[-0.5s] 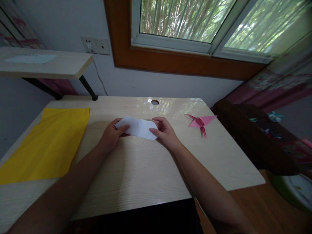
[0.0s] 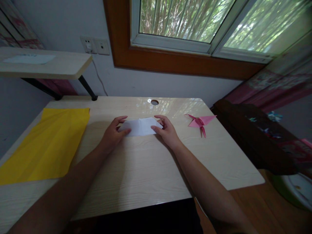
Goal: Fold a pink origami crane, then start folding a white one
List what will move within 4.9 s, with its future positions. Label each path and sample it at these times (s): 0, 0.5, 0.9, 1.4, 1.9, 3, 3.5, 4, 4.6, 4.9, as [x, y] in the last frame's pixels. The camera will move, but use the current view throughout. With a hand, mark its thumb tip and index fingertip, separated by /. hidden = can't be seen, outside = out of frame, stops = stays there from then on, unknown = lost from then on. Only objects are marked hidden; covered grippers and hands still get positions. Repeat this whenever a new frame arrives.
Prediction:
left hand: [131, 130]/[127, 117] [135, 134]/[133, 124] [135, 133]/[136, 126] [136, 134]/[137, 127] [131, 129]/[130, 129] [133, 129]/[131, 123] [127, 124]/[127, 127] [127, 125]/[126, 128] [126, 124]/[126, 128] [128, 126]/[128, 127]
right hand: [152, 127]/[155, 117] [149, 131]/[153, 115] [147, 132]/[151, 118] [149, 131]/[153, 115] [147, 130]/[151, 120] [149, 127]/[148, 126] [151, 126]/[149, 125] [152, 125]/[152, 127] [152, 125]/[154, 127] [154, 123]/[156, 125]

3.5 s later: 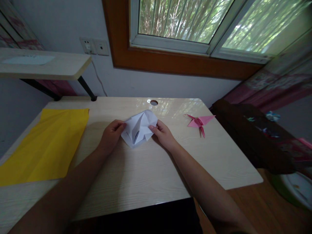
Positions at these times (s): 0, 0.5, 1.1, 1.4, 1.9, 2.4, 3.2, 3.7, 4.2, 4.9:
white folded origami paper: [139, 128] [140, 128] [140, 128] [142, 127] [145, 123] [141, 131] [144, 125] [135, 124] [133, 129] [140, 129]
left hand: [126, 124]/[126, 127] [126, 125]/[126, 128] [125, 125]/[125, 128] [128, 126]/[127, 128] [129, 128]/[128, 123] [122, 125]/[114, 113] [121, 122]/[117, 116] [131, 130]/[126, 117] [133, 134]/[132, 127] [138, 138]/[122, 114]
right hand: [150, 127]/[148, 125] [151, 125]/[152, 127] [151, 125]/[154, 127] [153, 124]/[155, 125] [156, 122]/[158, 122] [153, 127]/[155, 129] [156, 127]/[150, 128] [150, 139]/[140, 139] [140, 139]/[137, 130] [144, 135]/[145, 121]

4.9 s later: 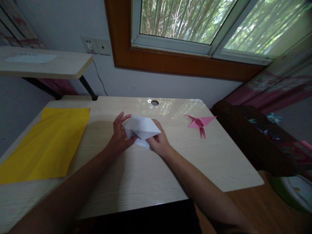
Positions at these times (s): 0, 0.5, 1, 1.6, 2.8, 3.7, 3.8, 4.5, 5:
white folded origami paper: [141, 129] [140, 127] [143, 128] [144, 124] [141, 134] [143, 131] [142, 130] [143, 118] [143, 115]
left hand: [139, 138]/[123, 114] [137, 142]/[118, 112] [138, 139]/[123, 112] [131, 128]/[123, 112] [132, 128]/[122, 112] [135, 134]/[127, 114] [133, 131]/[125, 113] [125, 124]/[118, 111] [124, 125]/[119, 115]
right hand: [145, 135]/[146, 122] [147, 135]/[149, 119] [146, 134]/[150, 117] [148, 129]/[155, 117] [153, 124]/[155, 126] [159, 119]/[160, 123] [160, 119]/[161, 123] [169, 115]/[168, 120] [171, 116]/[171, 120]

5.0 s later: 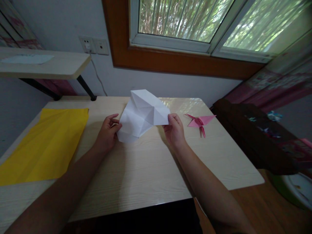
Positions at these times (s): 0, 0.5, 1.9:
white folded origami paper: [142, 115] [142, 124] [140, 117]
left hand: [123, 125]/[118, 115] [127, 128]/[122, 118] [131, 131]/[130, 123]
right hand: [170, 115]/[170, 119] [164, 122]/[164, 123] [165, 117]/[167, 120]

